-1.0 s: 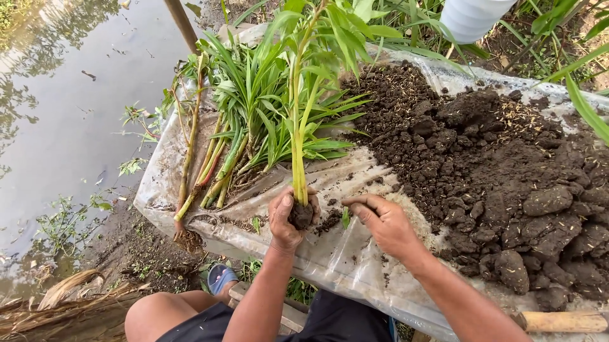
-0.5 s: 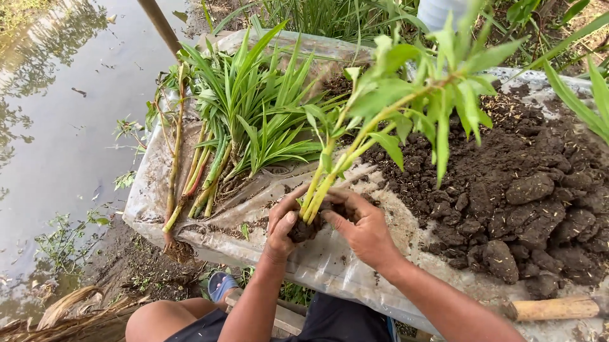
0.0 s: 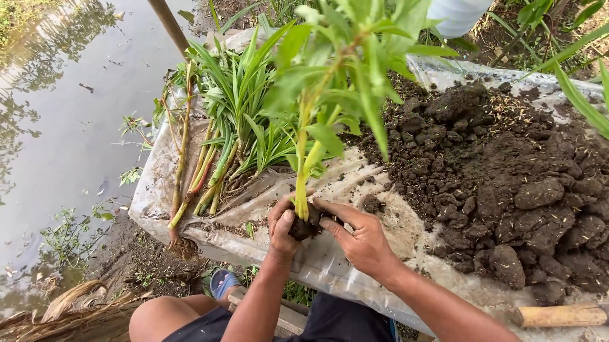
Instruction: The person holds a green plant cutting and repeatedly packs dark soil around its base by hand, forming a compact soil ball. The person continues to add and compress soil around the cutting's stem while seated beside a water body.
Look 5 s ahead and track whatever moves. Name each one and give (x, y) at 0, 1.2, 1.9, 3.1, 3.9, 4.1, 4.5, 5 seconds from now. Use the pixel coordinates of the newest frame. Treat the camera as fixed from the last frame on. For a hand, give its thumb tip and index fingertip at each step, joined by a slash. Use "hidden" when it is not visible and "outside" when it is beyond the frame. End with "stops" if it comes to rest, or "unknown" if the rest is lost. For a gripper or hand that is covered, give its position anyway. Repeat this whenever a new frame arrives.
leafy green plant cutting with soil ball: (306, 143) (305, 147) (351, 159) (294, 142) (327, 150) (304, 141) stops
left hand: (290, 213)/(309, 187) (314, 218)/(315, 197) (333, 217)/(318, 197) (293, 207)/(304, 202) (298, 206)/(305, 195) (297, 208)/(302, 193) (296, 206)/(300, 192) (309, 201)/(308, 198)
right hand: (322, 220)/(315, 200) (319, 215)/(321, 194) (325, 204)/(320, 193) (315, 220)/(309, 200) (314, 214)/(321, 189) (312, 223)/(317, 189) (314, 225)/(315, 194) (316, 225)/(316, 189)

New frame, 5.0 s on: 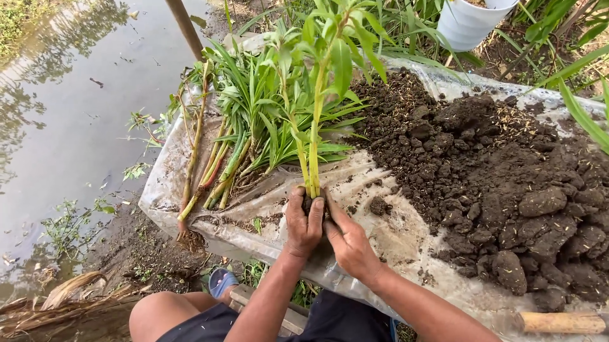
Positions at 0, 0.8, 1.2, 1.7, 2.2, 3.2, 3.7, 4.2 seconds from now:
leafy green plant cutting with soil ball: (313, 141) (334, 145) (344, 151) (309, 148) (344, 156) (339, 150) (348, 148) (354, 150)
left hand: (318, 200)/(318, 197) (305, 204)/(318, 192) (306, 205)/(321, 189) (314, 202)/(319, 179) (315, 198)/(324, 176) (313, 192)/(324, 183) (326, 200)/(332, 178) (325, 200)/(329, 180)
right hand: (325, 224)/(326, 189) (327, 209)/(328, 192) (322, 213)/(323, 198) (324, 216)/(324, 184) (327, 209)/(330, 186) (324, 215)/(327, 187) (332, 209)/(331, 182) (336, 198)/(331, 184)

